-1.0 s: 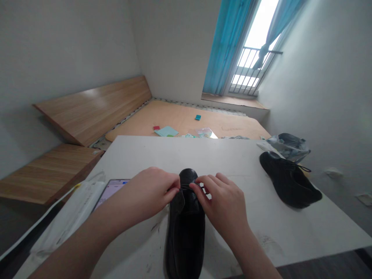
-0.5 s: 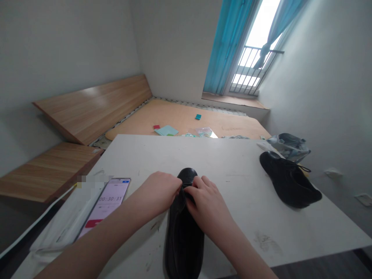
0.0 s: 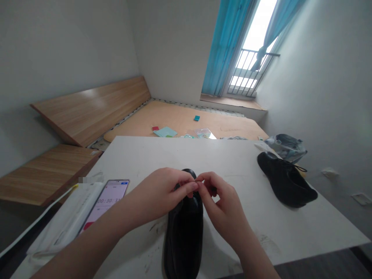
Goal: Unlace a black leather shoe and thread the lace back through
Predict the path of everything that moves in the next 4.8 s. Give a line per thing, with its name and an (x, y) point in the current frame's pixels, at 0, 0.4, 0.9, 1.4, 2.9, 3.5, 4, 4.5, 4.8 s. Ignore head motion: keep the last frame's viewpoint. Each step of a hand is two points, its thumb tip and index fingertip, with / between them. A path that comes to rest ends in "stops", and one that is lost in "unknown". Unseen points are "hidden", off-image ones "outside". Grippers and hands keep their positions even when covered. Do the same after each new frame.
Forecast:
black shoelace: (196, 184) (210, 183) (205, 186) (208, 192) (187, 194) (204, 172) (192, 186) (204, 193) (203, 195)
left hand: (196, 184)/(191, 197) (202, 176)/(202, 180) (209, 180)/(213, 187) (210, 186)/(215, 192) unknown
right hand: (199, 183)/(196, 185) (235, 187)/(231, 185) (219, 189)/(216, 194) (212, 182)/(214, 186) (191, 194)/(196, 212) (205, 153)/(202, 164) (237, 153)/(230, 154) (210, 200)/(210, 203) (208, 201)/(209, 206)

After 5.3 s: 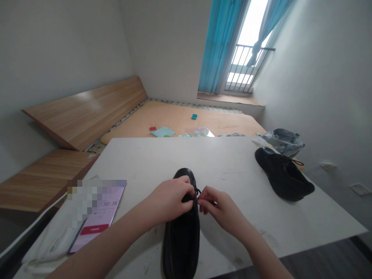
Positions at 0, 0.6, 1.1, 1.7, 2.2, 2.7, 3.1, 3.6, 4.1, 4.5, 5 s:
black shoelace: (198, 193) (196, 195) (179, 188) (181, 189) (197, 186) (193, 181) (198, 185) (189, 195) (185, 195) (185, 200) (191, 211)
left hand: (191, 201)/(192, 203) (191, 190)/(186, 196) (166, 190)/(171, 198) (172, 199)/(174, 199) (190, 186)/(189, 200) (191, 176)/(198, 180) (193, 180)/(199, 183) (199, 186)/(205, 188) (180, 186)/(177, 190) (179, 197)/(179, 197) (187, 196)/(196, 195)
right hand: (198, 201)/(202, 205) (203, 193)/(196, 189) (195, 196)/(187, 199) (183, 198)/(179, 198) (198, 178)/(197, 188) (207, 172)/(202, 172) (202, 175)/(206, 172) (201, 181)/(182, 190) (184, 254)/(187, 267) (177, 260)/(182, 264) outside/(172, 274)

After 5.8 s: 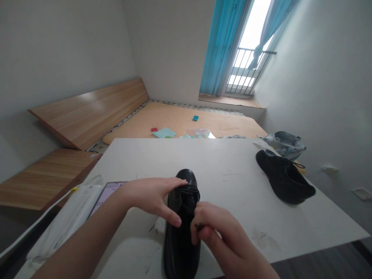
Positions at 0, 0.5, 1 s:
black shoelace: (192, 200) (186, 210) (196, 200)
left hand: (180, 227)/(189, 182) (192, 214)/(193, 184) (193, 214)/(193, 189)
right hand: (198, 226)/(194, 247) outside (210, 195)/(198, 220)

